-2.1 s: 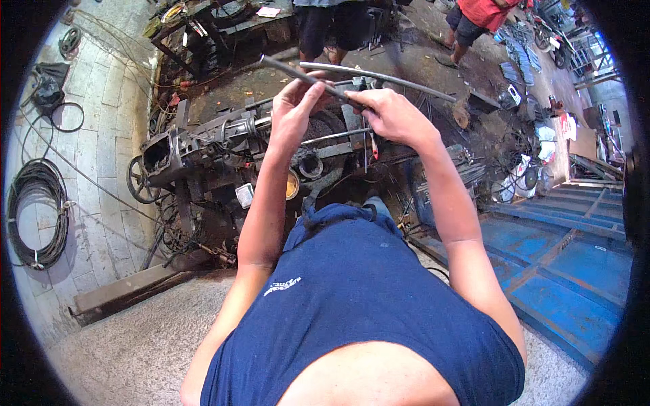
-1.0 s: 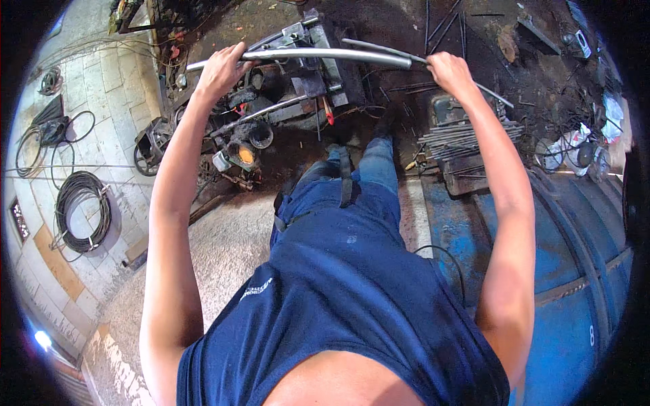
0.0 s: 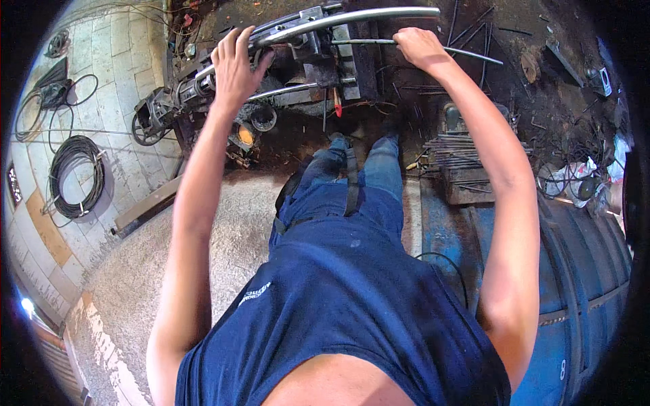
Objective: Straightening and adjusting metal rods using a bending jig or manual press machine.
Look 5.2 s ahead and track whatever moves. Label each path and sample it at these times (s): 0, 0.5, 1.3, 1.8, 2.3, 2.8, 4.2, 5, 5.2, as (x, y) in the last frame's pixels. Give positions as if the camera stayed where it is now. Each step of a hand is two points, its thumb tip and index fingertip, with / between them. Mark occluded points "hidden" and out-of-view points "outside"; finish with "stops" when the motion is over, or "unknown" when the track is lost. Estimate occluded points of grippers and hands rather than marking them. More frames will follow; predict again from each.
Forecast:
long thin steel rod: (414, 44) (340, 39) (334, 40) (322, 42) (324, 43) (322, 42) (315, 43) stops
long steel clamp handle bar: (315, 24) (308, 28) (308, 28) (308, 28) (308, 28) (308, 28) (270, 43) (222, 65) (262, 39)
left hand: (269, 51)/(251, 29) (285, 52)/(293, 53) (282, 48)/(291, 47) (297, 46)/(302, 49) (303, 42)/(302, 47) (306, 42)/(304, 44) (250, 182)/(249, 179) (214, 138)/(213, 131) (215, 138)/(214, 130)
right hand: (405, 42)/(403, 42) (357, 40)/(343, 30) (363, 36)/(361, 37) (353, 34)/(353, 37) (357, 34)/(356, 34) (359, 49)/(359, 48) (241, 90)/(251, 85) (234, 10)/outside (336, 49)/(358, 32)

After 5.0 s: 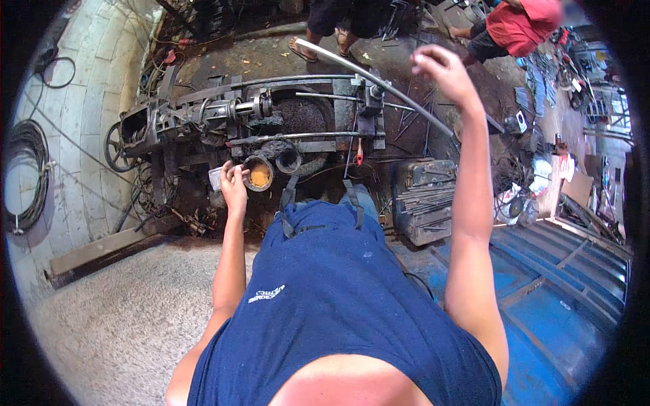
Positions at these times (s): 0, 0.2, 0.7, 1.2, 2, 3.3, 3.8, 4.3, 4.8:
long steel clamp handle bar: (380, 83) (382, 81) (395, 71) (374, 89) (382, 98) (378, 83) stops
left hand: (237, 167)/(231, 161) (238, 167)/(232, 161) (220, 155)/(219, 150) (314, 85)/(309, 70) (346, 38)/(333, 40) (247, 104)/(237, 86) (253, 125)/(250, 99) (261, 125)/(258, 91) (257, 126)/(257, 93)
right hand: (418, 60)/(413, 56) (425, 105)/(432, 99) (371, 109)/(358, 116) (458, 126)/(460, 126) (440, 161)/(429, 169) (366, 139)/(363, 141) (340, 124)/(341, 124) (355, 122)/(363, 126) (361, 112)/(389, 114)

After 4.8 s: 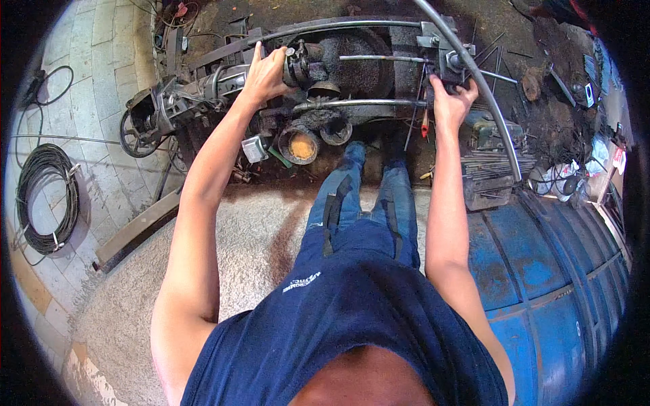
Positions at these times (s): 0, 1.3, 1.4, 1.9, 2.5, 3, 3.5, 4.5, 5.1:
steel spindle with round die head: (291, 66) (313, 62) (314, 62) (316, 63) (314, 63) (314, 63) (315, 62) stops
left hand: (292, 89)/(286, 48) (313, 83)/(309, 43) (315, 83)/(312, 42) (316, 83)/(312, 42) (298, 74)/(296, 61) (297, 73)/(296, 62) unknown
right hand: (432, 76)/(468, 81) (437, 76)/(452, 75) stops

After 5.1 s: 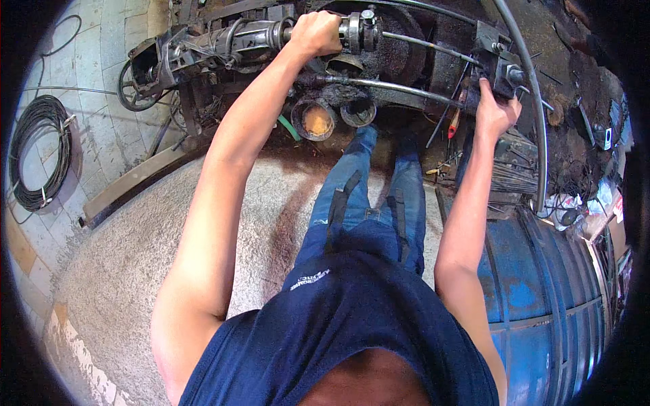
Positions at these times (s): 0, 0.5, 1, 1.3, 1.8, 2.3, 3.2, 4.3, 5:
short dark metal rod: (448, 106) (448, 106) (448, 106) (448, 106) (448, 106) (448, 106) (448, 106) (444, 112) (433, 164)
left hand: (331, 39)/(331, 28) (329, 39)/(329, 29) (333, 38)/(332, 28) (327, 39)/(328, 26) (329, 38)/(332, 26) (329, 41)/(324, 32) (337, 38)/(337, 27) (286, 163)/(268, 143) (299, 164)/(280, 147)
right hand: (483, 80)/(497, 83) (484, 79)/(497, 82) (484, 80)/(500, 85) (479, 80)/(495, 83) (480, 79)/(494, 81) (483, 78)/(496, 81) (485, 79)/(499, 83) (425, 126)/(419, 127) (432, 189)/(430, 185)

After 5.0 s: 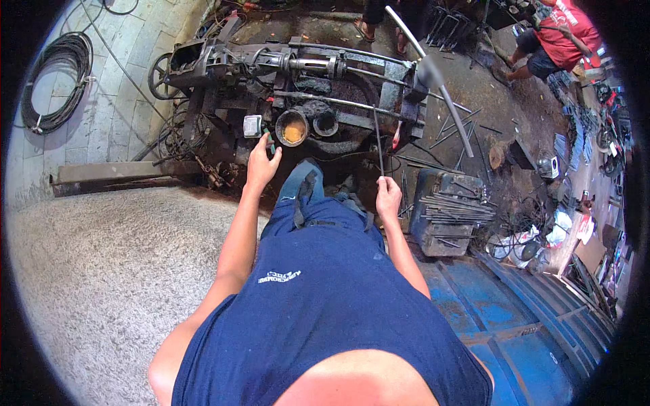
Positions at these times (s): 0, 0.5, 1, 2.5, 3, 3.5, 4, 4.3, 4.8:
short dark metal rod: (379, 144) (282, 92) (183, 84) (163, 77) (165, 75) (241, 82) (382, 129) (395, 114) (391, 119)
left hand: (277, 149)/(266, 134) (235, 123)/(225, 111) (164, 62)/(159, 59) (160, 63)/(161, 72) (173, 53)/(169, 64) (166, 59)/(157, 58) (249, 162)/(246, 164) (265, 163)/(261, 164) (265, 159)/(260, 158)
right hand: (382, 178)/(380, 180) (309, 126)/(303, 133) (193, 90)/(195, 86) (174, 81)/(174, 80) (174, 79)/(174, 78) (261, 120)/(255, 125) (380, 159)/(380, 163) (387, 137)/(390, 137) (392, 140)/(402, 140)

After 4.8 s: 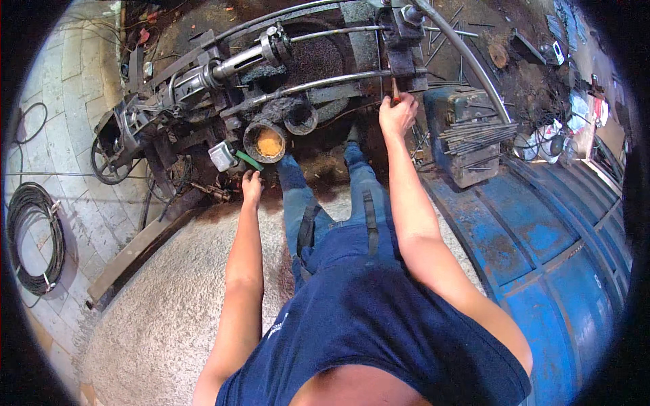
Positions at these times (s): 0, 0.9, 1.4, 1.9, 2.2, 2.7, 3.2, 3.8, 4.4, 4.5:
small brush with red-tipped handle: (395, 90) (305, 47) (308, 55) (404, 114) (395, 93) stops
green switch lever: (250, 160) (250, 160) (250, 160) (252, 162) (236, 160) stops
left hand: (258, 170)/(253, 169) (264, 181)/(254, 177) (261, 173)/(252, 171) (244, 164)/(254, 162) (214, 173)/(231, 164) (162, 170)/(170, 143) (208, 42)/(211, 36) (196, 39)/(202, 29) (199, 45)/(202, 34) (199, 45)/(202, 33)
right hand: (392, 98)/(404, 95) (311, 73)/(319, 60) (319, 80)/(323, 66) (408, 128)/(402, 126) (394, 103)/(402, 104) (407, 105)/(415, 110) outside outside outside outside

